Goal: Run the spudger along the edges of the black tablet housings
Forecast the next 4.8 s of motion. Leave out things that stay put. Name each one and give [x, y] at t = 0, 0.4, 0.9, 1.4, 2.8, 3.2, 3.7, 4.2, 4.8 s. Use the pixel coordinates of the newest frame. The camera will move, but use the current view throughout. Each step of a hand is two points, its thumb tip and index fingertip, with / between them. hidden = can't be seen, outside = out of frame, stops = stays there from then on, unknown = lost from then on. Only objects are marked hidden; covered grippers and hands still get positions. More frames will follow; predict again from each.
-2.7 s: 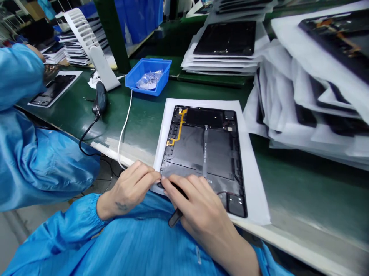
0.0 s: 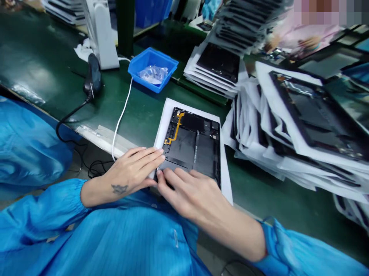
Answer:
black spudger: hidden [236, 222] [185, 239] [209, 216] [220, 217] [200, 240] [213, 241] [207, 238] [246, 231]
black tablet housing on white sheet: [193, 147] [193, 147] [193, 147] [193, 147] [193, 147] [193, 147] [193, 147] [193, 147] [188, 139]
left hand: [160, 182]/[165, 159] [145, 177]/[158, 173] [147, 179]/[160, 175] [152, 183]/[164, 178] [167, 183]/[172, 179] [173, 191]/[173, 184] [150, 163]/[171, 167] [164, 145]/[179, 127] [184, 124]/[175, 127]
right hand: [168, 184]/[162, 182] [227, 212]/[195, 187] [170, 199]/[166, 189] [187, 194]/[181, 188] [196, 196]/[187, 195] [186, 206]/[175, 197] [191, 206]/[182, 200] [191, 210]/[180, 205] [219, 211]/[208, 212]

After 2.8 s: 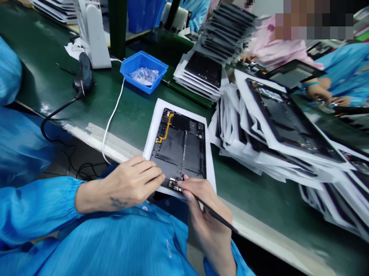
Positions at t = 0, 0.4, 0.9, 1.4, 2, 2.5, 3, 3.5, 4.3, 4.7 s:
black spudger: [206, 207] [189, 230] [200, 230] [195, 228] [228, 216] [215, 174] [232, 185] [312, 150] [355, 127] hidden
black tablet housing on white sheet: [180, 149] [180, 149] [180, 149] [180, 149] [177, 138] [247, 11] [214, 61] [211, 62] stops
black tablet housing on white sheet: [288, 117] [288, 117] [288, 117] [288, 117] [288, 117] [288, 117] [288, 117] [288, 113] [304, 100] [257, 115]
left hand: [157, 179]/[162, 175] [163, 186]/[164, 181] [141, 161]/[162, 164] [155, 142]/[168, 126] [173, 123]/[165, 127] outside [225, 42]/[220, 32] [220, 105]/[229, 109] [313, 81]/[285, 106] [253, 102]/[243, 97]
right hand: [185, 190]/[177, 189] [175, 200]/[165, 192] [180, 199]/[172, 193] [180, 202]/[170, 199] [204, 200]/[195, 202] [208, 170]/[192, 169] [230, 185]/[205, 172] [304, 148]/[290, 142] [340, 122]/[320, 130] unknown

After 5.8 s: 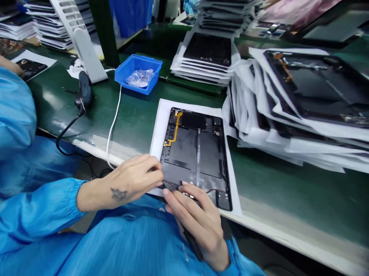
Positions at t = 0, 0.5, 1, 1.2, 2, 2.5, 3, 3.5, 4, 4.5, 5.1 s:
black spudger: [189, 238] [187, 216] [174, 202] [173, 203] [164, 209] [161, 211] hidden hidden hidden hidden [231, 223]
left hand: [158, 178]/[157, 181] [163, 185]/[168, 188] [161, 176]/[164, 176] [162, 177]/[164, 178] [148, 176]/[154, 173] [143, 182]/[155, 174] [146, 180]/[161, 174] [158, 185]/[171, 162] [160, 185]/[170, 162] [160, 185]/[169, 162] [147, 179]/[157, 165]
right hand: [170, 201]/[163, 193] [193, 195]/[176, 184] [175, 180]/[164, 186] [175, 181]/[164, 185] [172, 187]/[157, 178] [166, 190]/[155, 177] [190, 185]/[173, 163] [179, 185]/[159, 174] [176, 186]/[163, 180] [166, 186]/[166, 186] [204, 194]/[197, 176]

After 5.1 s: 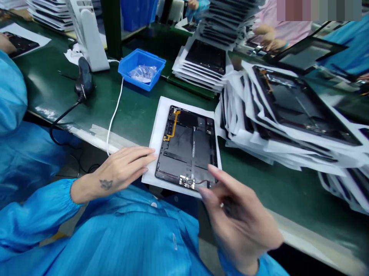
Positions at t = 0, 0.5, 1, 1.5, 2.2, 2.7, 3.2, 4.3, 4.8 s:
black spudger: [225, 205] [190, 229] [214, 217] [198, 184] [194, 184] [199, 184] [194, 187] [197, 232] [219, 225]
left hand: [147, 170]/[157, 158] [150, 176]/[160, 171] [156, 178]/[167, 172] [159, 181]/[169, 171] [160, 181]/[169, 172] [152, 175]/[160, 171] [155, 176]/[160, 172] [173, 181]/[176, 176] [152, 163]/[164, 165]
right hand: [201, 183]/[197, 167] [171, 195]/[167, 185] [190, 194]/[186, 185] [177, 174]/[169, 176] [176, 175]/[169, 177] [178, 174]/[171, 177] [173, 176]/[168, 177] [184, 200]/[176, 191] [192, 197]/[184, 192]

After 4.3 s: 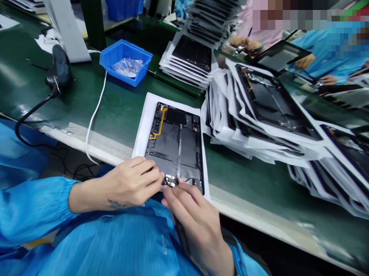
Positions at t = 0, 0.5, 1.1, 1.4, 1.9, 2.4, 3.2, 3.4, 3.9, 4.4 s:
black spudger: [180, 232] [201, 224] [205, 185] [203, 173] [217, 165] [228, 175] [299, 136] [297, 131] [315, 132] [357, 192]
black tablet housing on white sheet: [176, 146] [176, 146] [176, 146] [180, 143] [210, 2] [202, 43] [196, 46] stops
black tablet housing on white sheet: [272, 100] [272, 100] [272, 100] [272, 100] [272, 100] [272, 100] [271, 98] [272, 95] [281, 95] [276, 101]
left hand: [158, 180]/[161, 175] [135, 163]/[149, 165] [135, 138]/[144, 116] [171, 124]/[165, 125] outside [227, 0]/outside [264, 129]/[255, 130] [263, 134]/[260, 130] [273, 110]/[262, 117] [258, 75]/[245, 83]
right hand: [169, 199]/[161, 191] [177, 196]/[168, 192] [189, 174]/[177, 175] [193, 168]/[173, 167] [209, 161]/[193, 160] [223, 171]/[200, 167] [311, 134]/[287, 134] [301, 130]/[282, 131] [306, 125]/[294, 131] [311, 146]/[289, 137]

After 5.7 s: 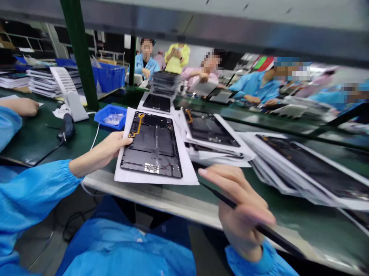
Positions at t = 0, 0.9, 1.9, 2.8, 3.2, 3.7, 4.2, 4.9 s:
black spudger: [245, 215] [149, 217] [131, 199] [127, 208] [125, 209] hidden hidden hidden
black tablet housing on white sheet: [153, 145] [150, 166] stops
left hand: [138, 142]/[139, 140] [125, 189]/[127, 190] [121, 181]/[122, 180] [119, 188]/[123, 186] [111, 189]/[120, 182] [114, 189]/[123, 184] [127, 192]/[131, 176] [128, 191]/[132, 176]
right hand: [249, 208]/[196, 175] [136, 201]/[125, 196] [136, 186]/[128, 191] [133, 190]/[124, 188] [132, 193]/[123, 188] [143, 182]/[134, 168] [139, 189]/[127, 186] [127, 189]/[128, 191]

